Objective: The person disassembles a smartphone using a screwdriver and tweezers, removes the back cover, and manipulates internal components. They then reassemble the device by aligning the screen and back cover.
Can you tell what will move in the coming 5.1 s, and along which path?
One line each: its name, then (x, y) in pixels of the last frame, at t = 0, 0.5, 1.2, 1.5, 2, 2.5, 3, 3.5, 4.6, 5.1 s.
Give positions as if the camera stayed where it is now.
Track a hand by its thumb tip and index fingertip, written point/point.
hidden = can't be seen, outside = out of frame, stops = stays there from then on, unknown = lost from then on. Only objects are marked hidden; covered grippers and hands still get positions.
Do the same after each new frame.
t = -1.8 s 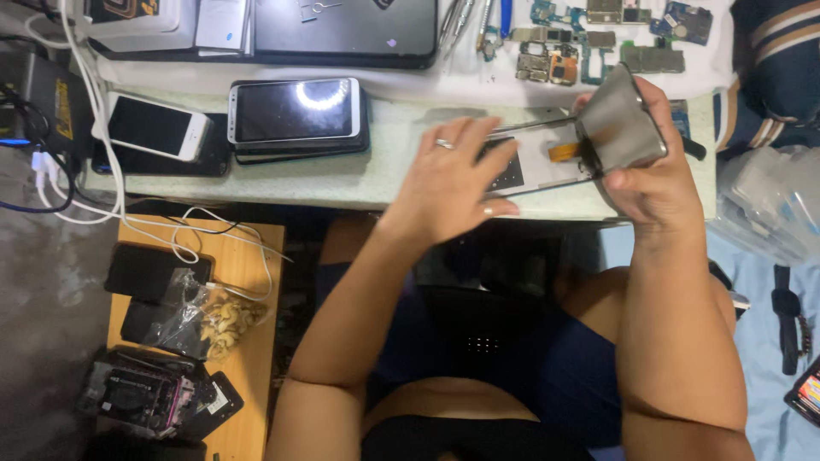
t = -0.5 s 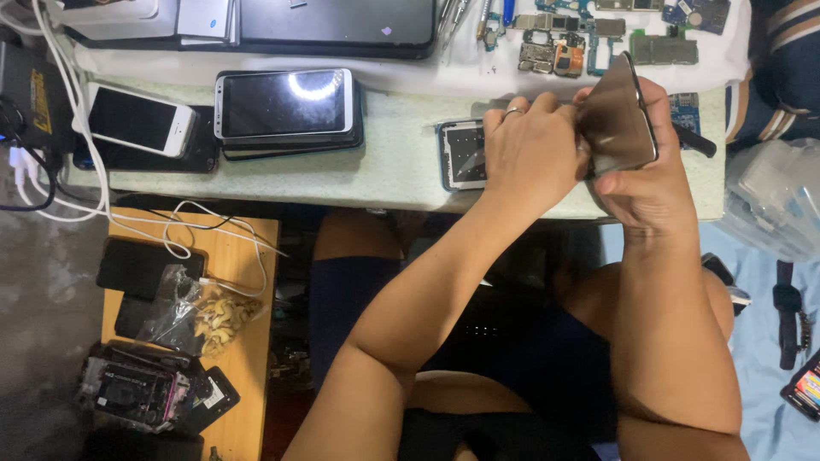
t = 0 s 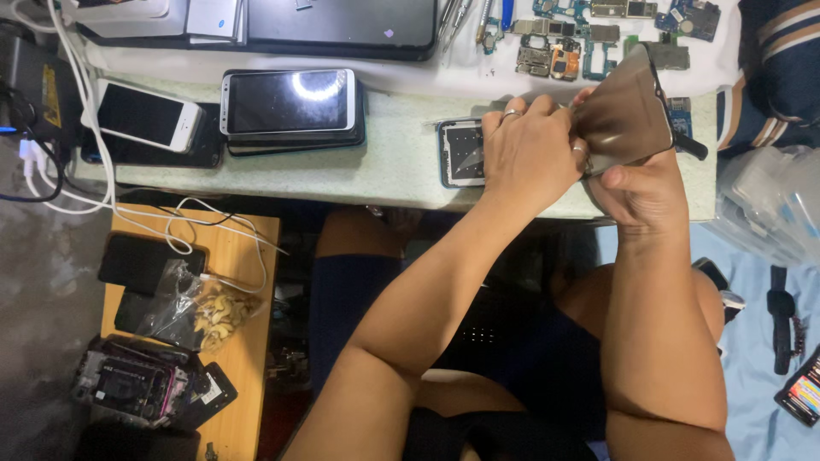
opened smartphone frame with orange flex cable: (515, 151) (515, 148) (509, 147) (509, 146) (508, 142) (507, 150) (506, 148) (502, 148) (495, 143) (494, 145)
phone screen panel with grey back: (623, 113) (624, 111) (632, 103) (647, 98) (655, 96) (622, 103) (620, 108) (615, 109) (638, 104) (652, 101)
left hand: (577, 146)/(567, 129) (574, 137)/(563, 130) (574, 140)/(563, 126) (569, 140)/(558, 124) (563, 131)/(559, 123) (529, 172)/(557, 156) (561, 137)/(559, 125) (560, 133)/(557, 124) (561, 133)/(547, 126) (544, 120)/(552, 116)
right hand: (604, 177)/(603, 94) (607, 175)/(610, 70) (612, 166)/(610, 79) (625, 161)/(617, 77) (629, 156)/(626, 69) (600, 166)/(605, 73) (602, 173)/(598, 78) (598, 173)/(595, 77) (612, 172)/(611, 81) (621, 171)/(624, 86)

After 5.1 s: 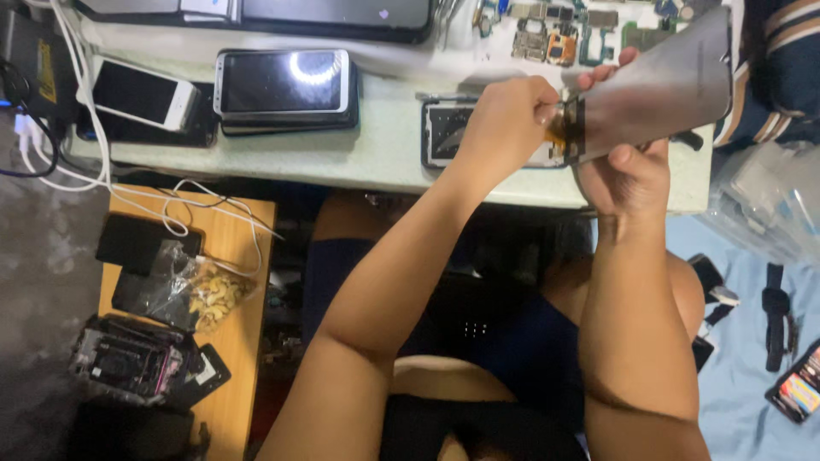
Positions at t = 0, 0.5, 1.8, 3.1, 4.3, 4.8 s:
opened smartphone frame with orange flex cable: (495, 133) (494, 137) (492, 137) (510, 150) (513, 142) (512, 152)
phone screen panel with grey back: (653, 90) (665, 107) (665, 111) (683, 176) (618, 239) (601, 246)
left hand: (546, 109)/(554, 105) (538, 148)/(552, 132) (436, 172)/(420, 139) (446, 188)/(432, 133) (441, 168)/(455, 111) (434, 164)/(472, 135)
right hand: (619, 159)/(627, 75) (578, 183)/(630, 73) (553, 184)/(636, 50) (566, 190)/(671, 87) (561, 175)/(600, 156) (571, 181)/(596, 176)

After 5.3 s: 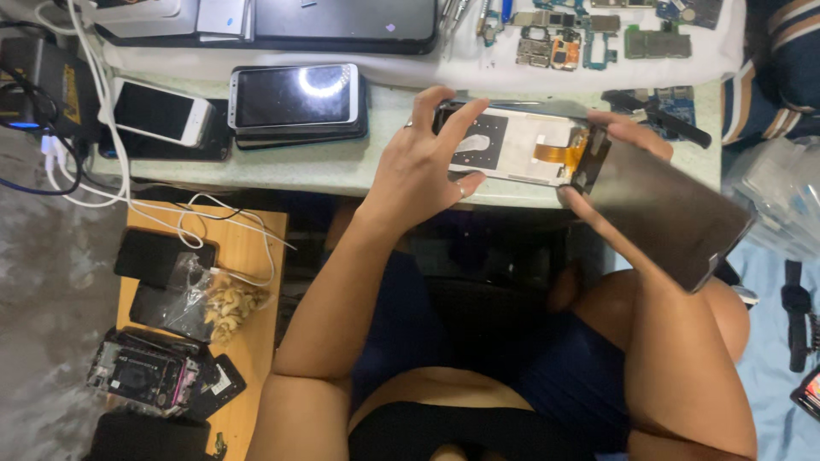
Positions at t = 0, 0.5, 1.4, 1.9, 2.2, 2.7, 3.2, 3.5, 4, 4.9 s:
opened smartphone frame with orange flex cable: (509, 145) (515, 157) (525, 153) (526, 157) (511, 154) (513, 154) (507, 148) (506, 151) stops
phone screen panel with grey back: (664, 205) (702, 149) (723, 139) (723, 141) (702, 149) (693, 163) (684, 153) (683, 156) (692, 148) (692, 152)
thin metal pry tool: (502, 102) (502, 102) (502, 102) (502, 102) (502, 102) (502, 102) (475, 89) (452, 83) (393, 129) (401, 165)
left hand: (477, 181)/(479, 104) (462, 185)/(479, 105) (476, 180)/(485, 169) (458, 179)/(490, 175) (484, 191)/(505, 185) (450, 178)/(457, 176) (428, 108)/(443, 101) (427, 109)/(431, 100) (423, 130)/(416, 115) (437, 149)/(427, 155)
right hand: (566, 198)/(613, 137) (577, 198)/(622, 120) (599, 196)/(647, 108) (593, 194)/(644, 114) (573, 196)/(622, 120) (572, 195)/(609, 116) (571, 189)/(605, 105) (569, 190)/(606, 108) (573, 182)/(611, 102) (578, 185)/(614, 109)

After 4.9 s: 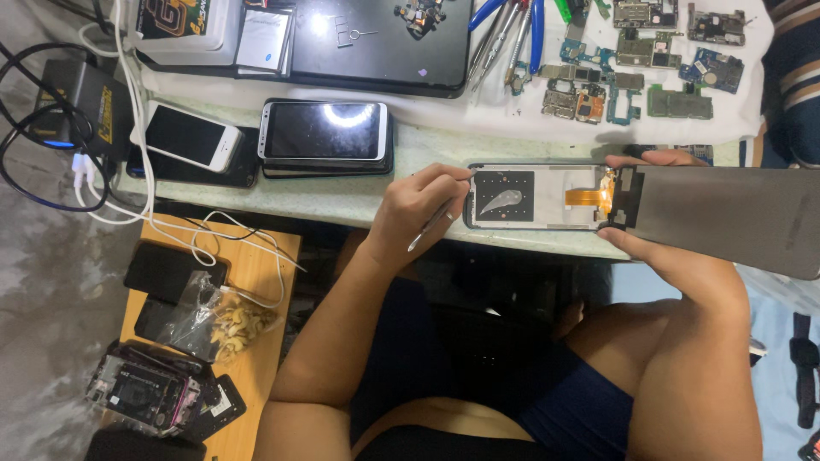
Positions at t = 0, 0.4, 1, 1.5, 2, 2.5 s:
phone screen panel with grey back: (723, 215) (725, 212) (724, 199) (715, 195) (713, 193) (707, 192)
thin metal pry tool: (436, 218) (433, 210) (431, 193) (424, 211) (413, 220) (435, 217)
left hand: (465, 190)/(455, 195) (466, 184)/(456, 191) (470, 179)/(462, 180) (459, 185)/(446, 184) (446, 205)/(442, 198) (469, 198)/(478, 181)
right hand: (603, 233)/(645, 164) (604, 232)/(646, 159) (603, 233)/(638, 156) (594, 229)/(624, 152) (594, 229)/(619, 151) (591, 230)/(616, 155)

